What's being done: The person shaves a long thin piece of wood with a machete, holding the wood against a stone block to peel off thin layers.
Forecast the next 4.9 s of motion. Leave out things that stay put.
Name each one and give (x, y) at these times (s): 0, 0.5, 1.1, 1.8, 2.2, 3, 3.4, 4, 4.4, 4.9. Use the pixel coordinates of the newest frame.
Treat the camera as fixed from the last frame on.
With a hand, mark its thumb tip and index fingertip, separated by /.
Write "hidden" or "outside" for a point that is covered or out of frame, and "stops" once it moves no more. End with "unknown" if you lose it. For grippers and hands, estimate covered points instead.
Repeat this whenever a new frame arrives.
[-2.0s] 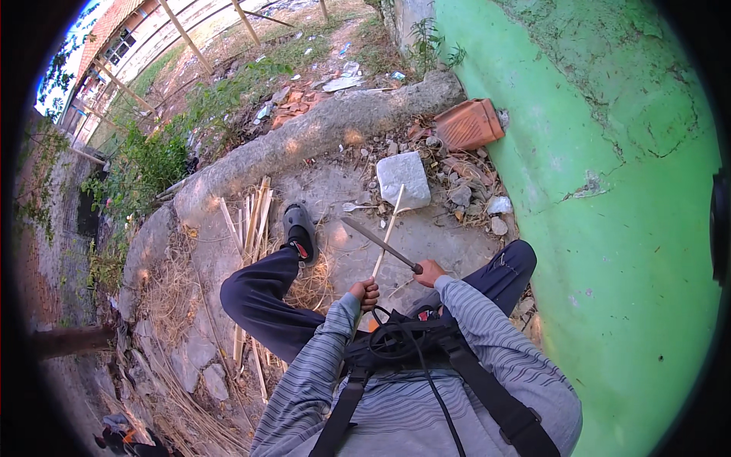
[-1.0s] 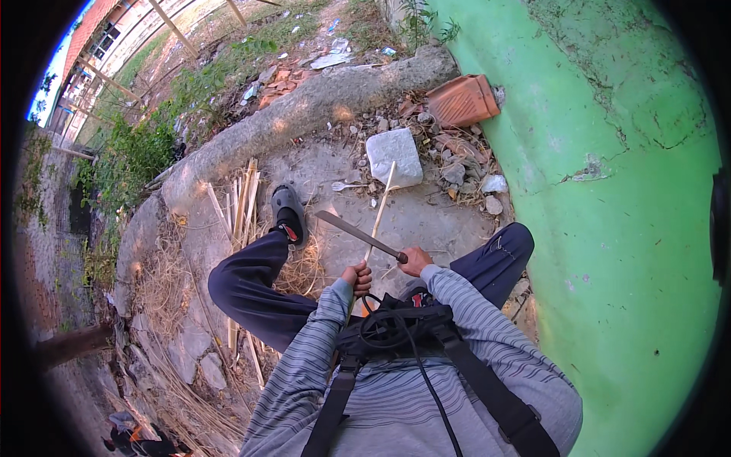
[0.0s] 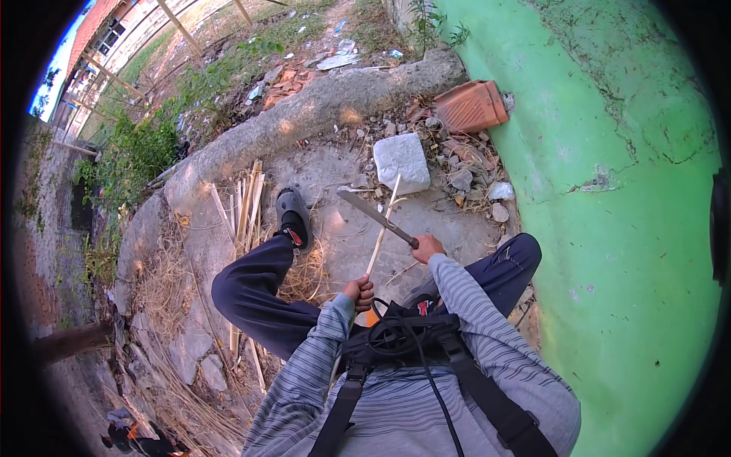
machete with dark handle: (380, 219) (387, 199) (351, 208) (408, 221) (451, 216) (373, 284) (421, 237) (359, 277) (435, 207) (459, 197)
long thin wooden strip: (372, 260) (365, 278) (348, 293) (304, 285) (290, 253) (286, 243) (289, 244) (301, 237) (304, 239) (371, 228)
left hand: (368, 273)/(362, 288) (353, 297)/(346, 315) (336, 319)/(330, 340) (301, 303)/(303, 324) (282, 271)/(277, 281) (282, 259)/(287, 267) (286, 258)/(295, 267) (298, 256)/(300, 260) (299, 253)/(293, 255) (369, 231)/(370, 243)
right hand: (414, 249)/(416, 247) (414, 233)/(416, 231) (394, 232)/(396, 227) (420, 256)/(428, 258) (440, 246)/(447, 248) (397, 297)/(391, 285) (418, 265)/(421, 266) (388, 296)/(388, 288) (427, 254)/(432, 253) (457, 240)/(460, 240)

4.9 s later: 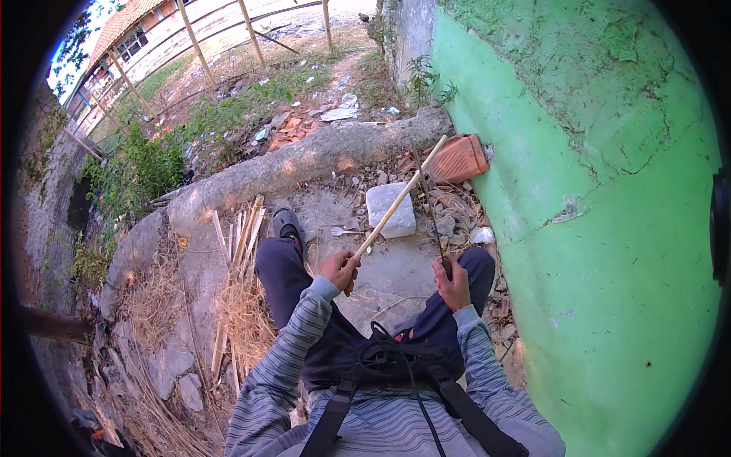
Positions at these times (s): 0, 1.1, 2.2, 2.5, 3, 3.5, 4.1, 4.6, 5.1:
machete with dark handle: (436, 228) (354, 253) (351, 250) (348, 249) (344, 250) (350, 247) (343, 254) (350, 251) (350, 253)
long thin wooden strip: (359, 254) (352, 270) stops
left hand: (357, 256)/(357, 267) (351, 278)/(346, 279) (353, 282)/(348, 280) stops
right hand: (434, 266)/(437, 267) (376, 288)/(382, 284) (375, 283)/(372, 265) (374, 282)/(370, 266) (373, 282)/(369, 266) (374, 280)/(370, 265) (377, 279)/(372, 264) (384, 282)/(379, 267) (383, 281)/(379, 267)

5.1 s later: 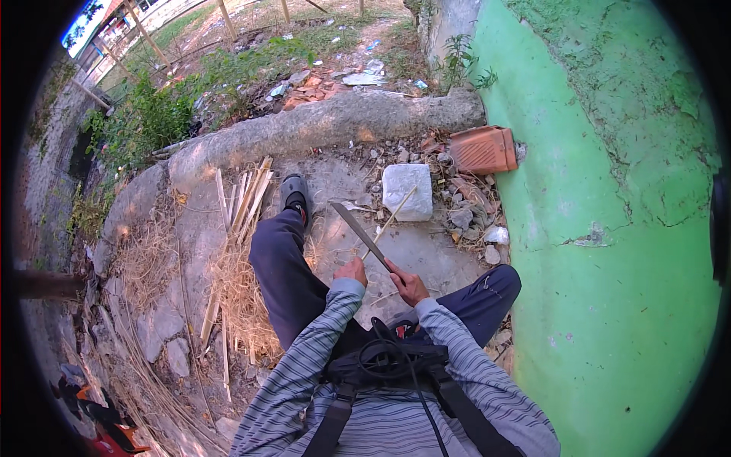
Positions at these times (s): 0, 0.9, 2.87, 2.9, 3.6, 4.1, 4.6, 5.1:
machete with dark handle: (362, 235) (365, 235) (385, 233) (388, 229) (376, 232) (364, 237) (369, 239) (373, 238)
right hand: (393, 271)/(391, 255) (398, 270)/(395, 254) (397, 273)/(405, 276) (398, 271)/(404, 275) (389, 275)/(394, 276) stops

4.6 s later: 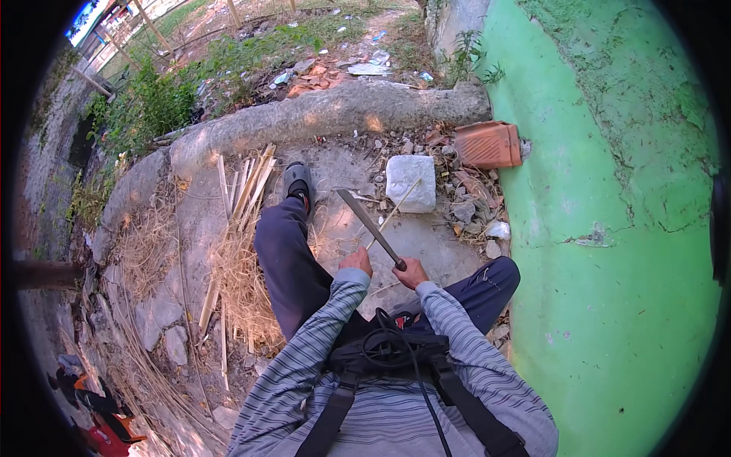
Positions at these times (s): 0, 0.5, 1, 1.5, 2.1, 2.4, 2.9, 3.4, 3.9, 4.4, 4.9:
machete with dark handle: (372, 228) (376, 227) (372, 232) (370, 226) (376, 218) (373, 223) (373, 222) (372, 220) (373, 220) (394, 208) (376, 215)

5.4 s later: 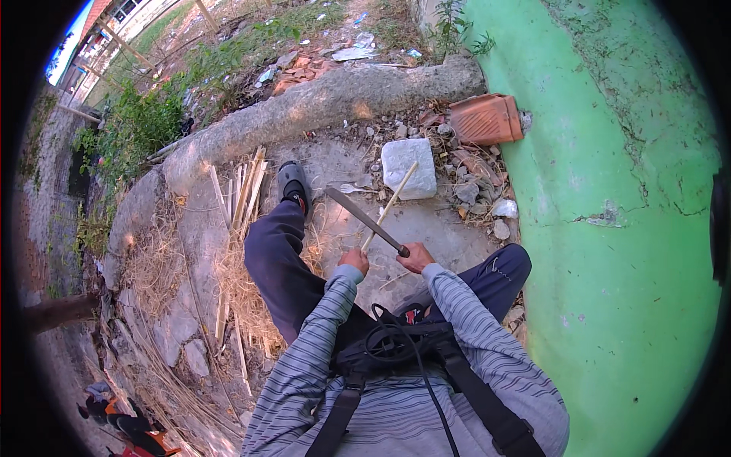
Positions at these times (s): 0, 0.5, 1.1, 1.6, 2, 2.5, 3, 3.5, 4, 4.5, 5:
machete with dark handle: (368, 221) (379, 211) (360, 198) (338, 209) (344, 206) (353, 201) (368, 216) (352, 235) (402, 227) (412, 231) (430, 236)
long thin wooden strip: (365, 246) (367, 247) (341, 268) (335, 283) (329, 294) (317, 319) (318, 332) (316, 334) (278, 323) (300, 300) (302, 290)
left hand: (365, 253)/(360, 257) (366, 254)/(361, 258) (341, 281)/(336, 282) (333, 299)/(329, 301) (326, 311)/(323, 315) (315, 336)/(310, 340) (314, 343)/(307, 346) (308, 350)/(300, 352) (274, 336)/(270, 337) (298, 313)/(299, 321) (298, 305)/(303, 317)
right hand: (398, 253)/(404, 253) (404, 246)/(412, 246) (392, 240)/(399, 238) (383, 247)/(389, 241) (387, 244)/(393, 240) (385, 247)/(392, 244) (387, 258)/(393, 258) (384, 272)/(390, 270) (406, 263)/(411, 268) (412, 262)/(420, 263) (425, 266)/(430, 271)

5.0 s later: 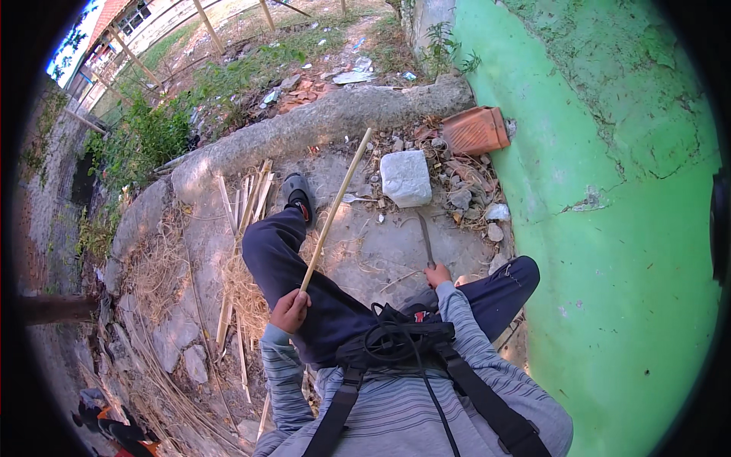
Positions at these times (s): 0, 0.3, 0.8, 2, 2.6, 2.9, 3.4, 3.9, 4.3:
machete with dark handle: (427, 240) (429, 248) (358, 294) (452, 205) (372, 243) (368, 244) (365, 244) (371, 236) (365, 237)
long thin wooden strip: (307, 278) (311, 277) (313, 276) (360, 256) (370, 257) (370, 259) stops
left hand: (304, 292)/(308, 304) (310, 289)/(314, 302) (309, 289)/(313, 303) (362, 264)/(355, 273) (368, 262)/(362, 271) stops
right hand: (424, 269)/(429, 274) (429, 273)/(433, 280) (379, 306)/(382, 304) (442, 255)/(446, 260) (396, 279)/(402, 272) (393, 280)/(401, 275) (395, 277)/(399, 273) (396, 272)/(399, 270) (393, 271)/(396, 268)

